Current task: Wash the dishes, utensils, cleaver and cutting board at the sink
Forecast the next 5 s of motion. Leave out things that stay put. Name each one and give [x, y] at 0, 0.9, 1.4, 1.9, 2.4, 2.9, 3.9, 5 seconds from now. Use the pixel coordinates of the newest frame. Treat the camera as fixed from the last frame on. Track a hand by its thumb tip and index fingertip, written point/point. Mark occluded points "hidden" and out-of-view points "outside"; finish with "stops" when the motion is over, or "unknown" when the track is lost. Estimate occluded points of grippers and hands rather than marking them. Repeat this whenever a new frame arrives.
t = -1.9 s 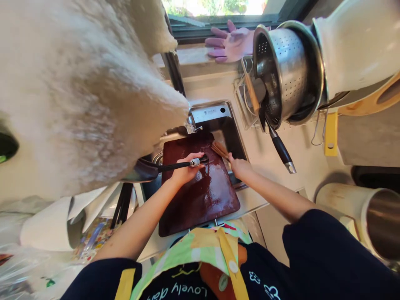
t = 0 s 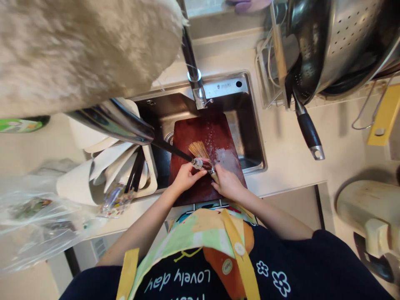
pull-out faucet sprayer with black hose: [198, 163] [197, 165] [198, 167] [199, 167] [199, 168] [199, 168] [198, 168] [198, 130]
left hand: [207, 172]/[209, 164] [207, 174]/[207, 172] [206, 174]/[209, 169] [206, 174]/[209, 170] [206, 175]/[208, 173] [206, 175]/[208, 171] [207, 178]/[208, 174] [209, 133]/[205, 123]
right hand: [214, 183]/[214, 172] [208, 156]/[204, 152] [206, 150]/[203, 152] [206, 152]/[204, 153] [209, 146]/[207, 147] [203, 142]/[203, 142] [210, 170]/[202, 164] [216, 181]/[210, 162]

